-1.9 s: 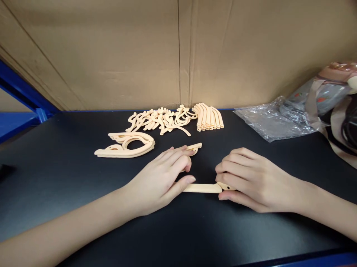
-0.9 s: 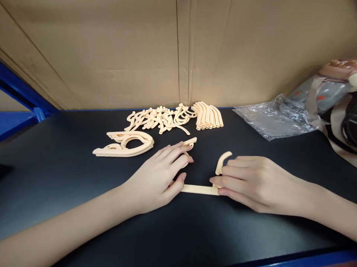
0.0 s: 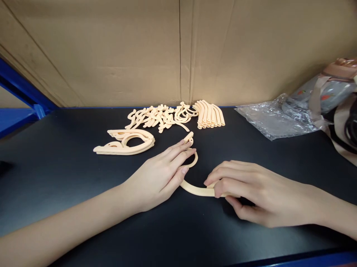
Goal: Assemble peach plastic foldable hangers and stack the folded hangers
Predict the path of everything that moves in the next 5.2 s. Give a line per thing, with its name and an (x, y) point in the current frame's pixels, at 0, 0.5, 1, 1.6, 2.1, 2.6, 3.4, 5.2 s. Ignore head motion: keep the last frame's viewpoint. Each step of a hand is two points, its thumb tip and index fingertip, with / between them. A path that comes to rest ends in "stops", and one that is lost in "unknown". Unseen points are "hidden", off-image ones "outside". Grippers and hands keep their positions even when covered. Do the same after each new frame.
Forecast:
assembled peach foldable hanger: (191, 182) (201, 172) (202, 169) (201, 183) (196, 181) (194, 167) (199, 166) (128, 137)
left hand: (186, 168)/(196, 153) (171, 167)/(203, 160) (184, 169)/(201, 159) (201, 207)/(199, 152) (194, 201)/(204, 161) (190, 181)/(195, 148) (190, 180)/(198, 150) (130, 133)/(128, 126)
right hand: (229, 196)/(221, 203) (230, 165)/(219, 172) (224, 163)/(215, 160) (215, 217)/(203, 175) (219, 189)/(210, 183) (218, 166)/(213, 157) (218, 166)/(211, 151) (219, 158)/(213, 162)

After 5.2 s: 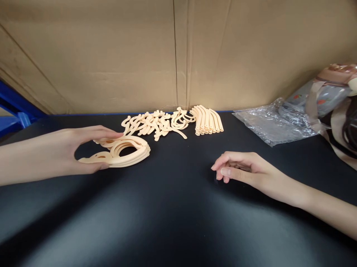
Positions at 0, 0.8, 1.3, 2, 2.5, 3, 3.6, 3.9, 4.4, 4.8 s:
left hand: (121, 146)/(121, 136) (108, 157)/(121, 135) (116, 155)/(121, 135) (110, 160)/(118, 132) (101, 154)/(114, 127) (104, 152)/(114, 127) (109, 154)/(114, 127) (131, 150)/(127, 121) (201, 168)/(192, 140) (212, 190)/(200, 155)
right hand: (220, 171)/(214, 174) (219, 174)/(214, 177) (220, 176)/(214, 178) (221, 177)/(214, 179) (219, 177)/(214, 180) (220, 179)/(214, 181) (219, 181)/(214, 182) (221, 182)/(214, 183) (224, 186)/(214, 186) (223, 187)/(214, 186)

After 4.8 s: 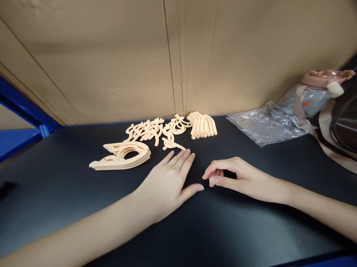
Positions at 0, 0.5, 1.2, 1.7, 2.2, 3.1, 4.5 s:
flat notched peach hanger end piece: hidden hidden (215, 210) (212, 208) (212, 208) (210, 207) (193, 191)
flat notched peach hanger end piece: (178, 146) (195, 187) (181, 169) (178, 166) (176, 171) (178, 172) (188, 183)
flat notched peach hanger end piece: (169, 136) (177, 147) (180, 155) (176, 151) (183, 149) (156, 135) (154, 135)
left hand: (203, 186)/(194, 156) (229, 237)/(228, 209) (211, 201)/(201, 176) (203, 207)/(198, 180) (201, 211)/(198, 186) (192, 205)/(196, 192) (184, 185)/(189, 168)
right hand: (210, 181)/(204, 182) (212, 170)/(207, 174) (210, 166)/(203, 165) (186, 154)/(175, 145) (183, 152)/(176, 140) (159, 127)/(156, 127) (198, 190)/(198, 193)

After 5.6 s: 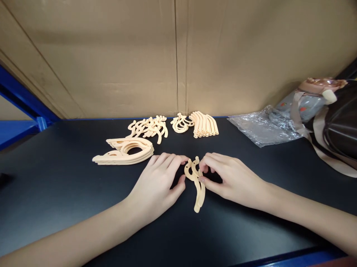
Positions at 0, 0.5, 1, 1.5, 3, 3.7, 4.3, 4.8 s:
peach hanger hook: hidden hidden hidden (174, 126) (207, 137) (211, 177) stops
peach hanger hook: hidden hidden hidden hidden (175, 117) (173, 115) (169, 98) (178, 114)
left hand: (182, 173)/(188, 165) (183, 174)/(189, 167) (176, 172)/(176, 179) stops
right hand: (202, 177)/(204, 178) (200, 177)/(199, 178) (201, 156)/(199, 156) (174, 126)/(178, 129) (213, 139)/(215, 144) (183, 119)/(178, 120) (171, 99)/(173, 104) (179, 112)/(177, 112)

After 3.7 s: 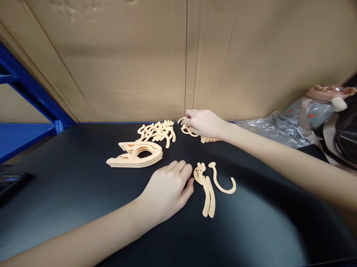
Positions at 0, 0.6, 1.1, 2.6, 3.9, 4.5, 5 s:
peach hanger hook: (184, 120) (180, 104) (188, 120) (191, 124) hidden hidden hidden
curved grooved peach hanger arm: hidden hidden hidden (223, 130) (198, 155) (205, 155) (205, 155)
curved grooved peach hanger arm: hidden hidden hidden (226, 129) (198, 152) (205, 150) (205, 150)
left hand: (187, 178)/(185, 185) (187, 177)/(185, 184) (188, 177)/(186, 184) (188, 176)/(187, 182) (189, 177)/(190, 179) (189, 178)/(190, 180) (194, 174)/(198, 161)
right hand: (192, 124)/(187, 125) (181, 105)/(182, 109) (187, 117)/(185, 117) (222, 127)/(221, 123) (209, 156)/(194, 144) (224, 169)/(213, 169) (225, 173)/(222, 175)

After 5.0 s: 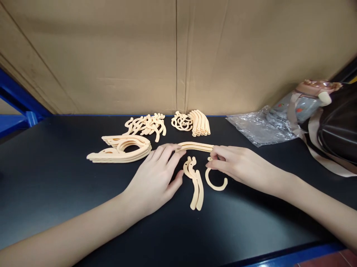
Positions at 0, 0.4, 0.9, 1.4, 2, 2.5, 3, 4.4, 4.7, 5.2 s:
peach hanger hook: (214, 177) (208, 151) (208, 145) (204, 152) (211, 166) (208, 163) (208, 163) (213, 156) (212, 150) (213, 150)
curved grooved peach hanger arm: (195, 148) (195, 148) (195, 151) (194, 152) (196, 150) (196, 147) (196, 154) (180, 166) (184, 168) (188, 167)
left hand: (181, 168)/(186, 155) (183, 169)/(186, 157) (182, 168)/(184, 158) (180, 168)/(184, 156) (181, 167)/(186, 154) (182, 169)/(189, 148) (181, 167)/(193, 145) (188, 172)/(193, 150) (179, 176)/(191, 148) (187, 181)/(201, 165)
right hand: (214, 167)/(211, 169) (218, 149)/(216, 153) (218, 147)/(219, 151) (215, 153)/(215, 157) (216, 158)/(214, 160) (210, 158)/(207, 156) (207, 174)/(203, 158) (219, 160)/(220, 164) (222, 154)/(224, 157) (212, 158)/(216, 154)

